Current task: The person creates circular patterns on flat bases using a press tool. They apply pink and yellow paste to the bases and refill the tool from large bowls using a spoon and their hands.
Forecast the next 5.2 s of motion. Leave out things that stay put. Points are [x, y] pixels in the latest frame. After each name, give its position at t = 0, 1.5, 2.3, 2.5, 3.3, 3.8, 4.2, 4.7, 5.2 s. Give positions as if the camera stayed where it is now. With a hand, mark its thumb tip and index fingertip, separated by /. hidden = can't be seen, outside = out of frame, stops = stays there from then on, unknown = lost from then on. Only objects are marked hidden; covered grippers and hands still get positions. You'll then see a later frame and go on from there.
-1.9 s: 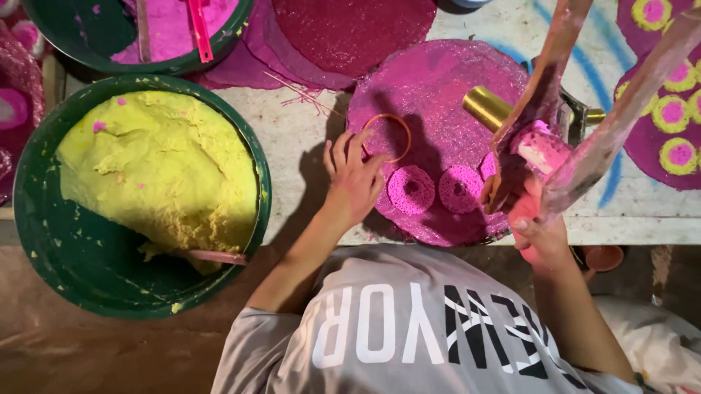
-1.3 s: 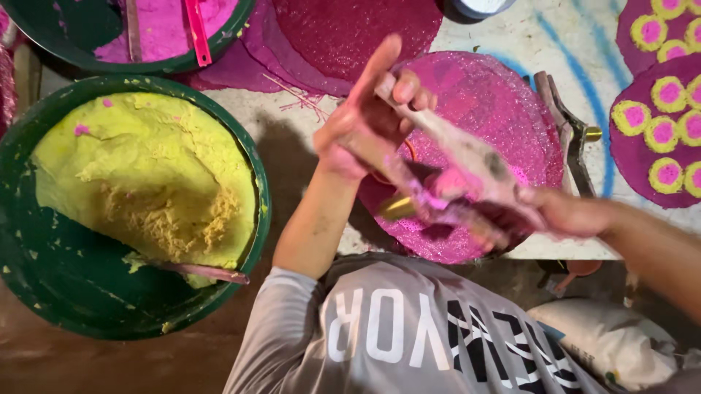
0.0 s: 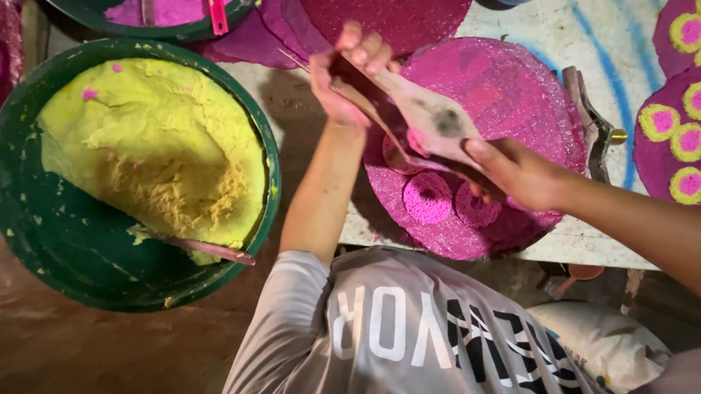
wooden dough press with brass nozzle: [427, 129] [466, 80] [436, 58] [434, 67] [569, 35] [652, 107] [600, 131] [353, 362] outside
orange plastic ring: [403, 153] [403, 153] [403, 153] [403, 153] [416, 90] [455, 115] [466, 151] [417, 152] [364, 153]
left hand: [323, 50]/[349, 47] outside outside outside [419, 120]/[400, 52] [450, 143]/[444, 87] [443, 186]/[451, 129] [318, 360]/[338, 304] outside
right hand: [473, 142]/[472, 185] [509, 84]/[491, 135] [473, 66]/[480, 100] [469, 73]/[480, 119] [617, 87]/[551, 94] [692, 177]/[599, 155] [609, 212]/[570, 208] [411, 384]/[395, 297] [159, 319]/[154, 268]

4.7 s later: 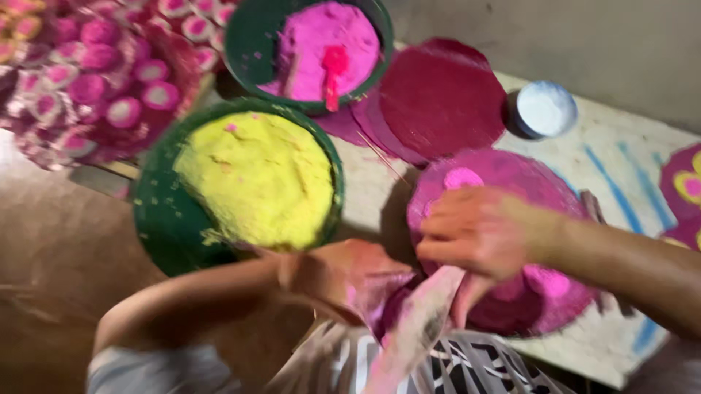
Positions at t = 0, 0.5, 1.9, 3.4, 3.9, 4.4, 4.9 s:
wooden dough press with brass nozzle: [407, 317] [199, 209] [228, 110] [244, 138] [208, 95] [191, 85] [225, 126]
wooden spatula coated in pink paste: [290, 74] hidden [281, 103] hidden [218, 111] [242, 131] [288, 118]
left hand: [374, 326]/[397, 290] [126, 211]/[167, 198] [225, 149]/[238, 143] [256, 161]/[251, 139] [221, 114]/[206, 90] [196, 102]/[189, 75] [231, 144]/[223, 122]
right hand: [456, 315]/[453, 256] [310, 227]/[315, 202] [311, 128]/[301, 110] [259, 148]/[253, 135] [254, 137]/[229, 114] [258, 145]/[252, 128] [233, 136]/[222, 122]

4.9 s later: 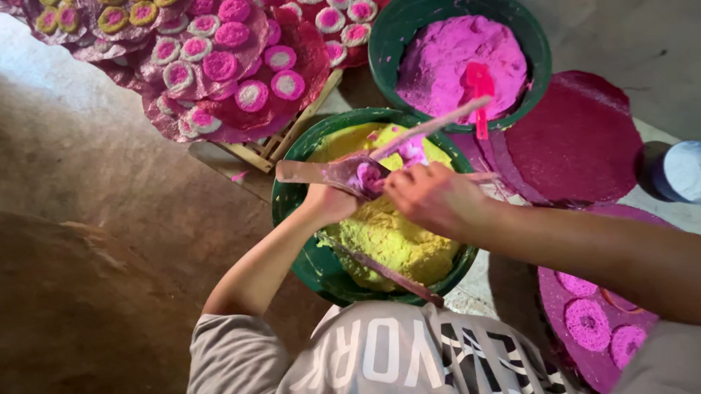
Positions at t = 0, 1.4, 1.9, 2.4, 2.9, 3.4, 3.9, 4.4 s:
wooden dough press with brass nozzle: [378, 166] [641, 357] outside outside outside [684, 287] outside outside
orange plastic ring: [624, 295] [624, 295] [634, 282] [638, 299] stops
wooden spatula coated in pink paste: [466, 178] [474, 91] stops
left hand: [379, 185]/[376, 162] [586, 365]/[597, 347] [625, 295]/[651, 287] [676, 254]/outside [695, 234]/outside [610, 202]/[623, 202] [631, 198]/[648, 206] [645, 214]/[683, 226]
right hand: [406, 189]/[398, 172] outside outside outside/[676, 393] outside outside/[695, 336] outside outside

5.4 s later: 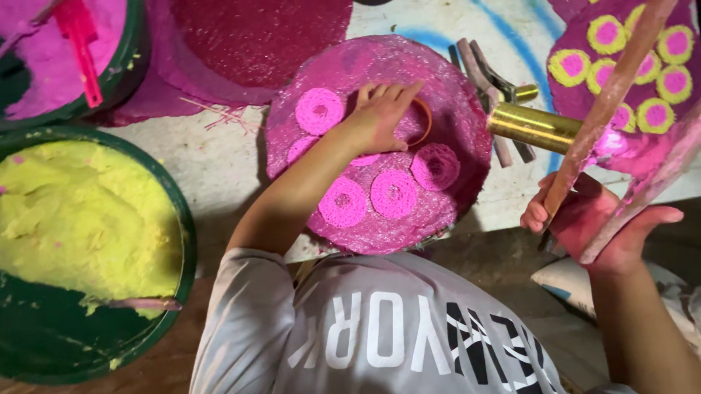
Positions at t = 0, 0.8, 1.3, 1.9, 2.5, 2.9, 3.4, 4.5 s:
wooden dough press with brass nozzle: [619, 148] [426, 105] [428, 105] [441, 106] [564, 80] [561, 84] [415, 94] [369, 72]
orange plastic ring: [409, 121] [398, 133] [398, 133] [398, 133] [399, 125] [366, 92] hidden [367, 100]
left hand: [406, 150]/[419, 78] [309, 37]/[334, 47] [335, 48]/[345, 55] [352, 46]/[361, 52] [400, 153]/[400, 83] [369, 122]/[362, 53] [298, 18]/outside [271, 23]/[297, 39]
right hand: [685, 214]/[553, 193] [470, 111]/[476, 159] [460, 114]/[482, 153] [478, 113]/[494, 151] [616, 114]/[530, 132] [612, 120]/[528, 134] [455, 93]/[450, 139] [401, 73]/[423, 98]

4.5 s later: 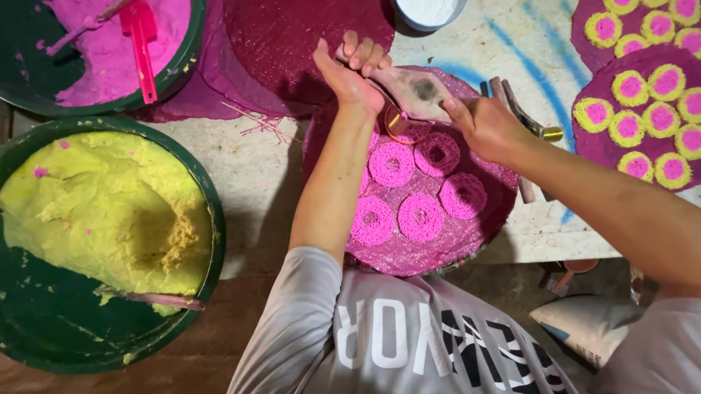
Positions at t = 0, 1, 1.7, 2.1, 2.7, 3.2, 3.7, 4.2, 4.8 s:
wooden dough press with brass nozzle: [414, 96] [615, 176] [631, 191] [444, 287] outside outside outside outside outside
orange plastic ring: [407, 123] [383, 85] [372, 87] [371, 92] stops
wooden spatula coated in pink paste: [90, 24] [90, 24] [90, 24] [90, 24] [90, 24] [90, 24] outside outside hidden
left hand: [325, 38]/[349, 57] [386, 121]/[368, 43] [369, 60]/[352, 36] [487, 328]/[544, 280] outside outside/[17, 363] outside [12, 273]/outside [26, 268]/[2, 260]
right hand: [447, 102]/[461, 127] [636, 222]/[579, 215] [641, 249]/[584, 242] [485, 329]/[515, 291] outside outside outside [151, 15]/[153, 6] [96, 9]/[105, 8]

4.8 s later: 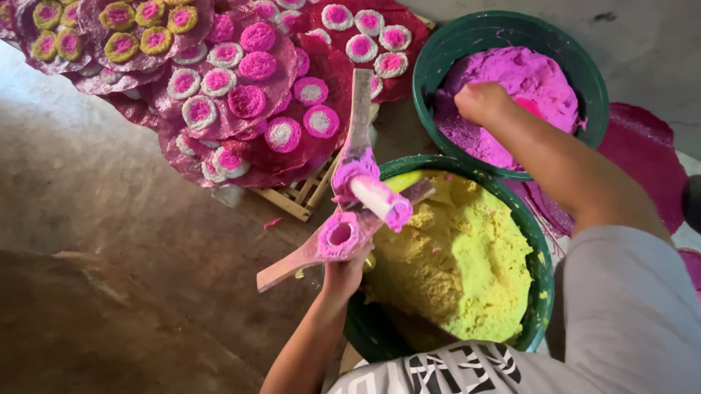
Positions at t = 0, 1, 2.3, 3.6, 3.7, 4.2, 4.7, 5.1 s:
wooden dough press with brass nozzle: [350, 210] [403, 243] [370, 180] [359, 192] [373, 196] [354, 162] [418, 198] [613, 359]
wooden spatula coated in pink paste: hidden [467, 225] [422, 239] [423, 214] [401, 208] [408, 217] hidden hidden
left hand: [371, 242]/[366, 229] [401, 258]/[396, 218] [372, 194]/[357, 160] [377, 206]/[358, 175] [386, 210]/[369, 176] [368, 187]/[366, 150] [412, 249]/[416, 229] [564, 362]/[580, 340]
right hand: [470, 109]/[471, 110] [515, 243]/[491, 222] [452, 266]/[441, 245] [479, 255]/[462, 225] [436, 245]/[417, 219] [426, 250]/[414, 223] [584, 135]/[554, 91] outside

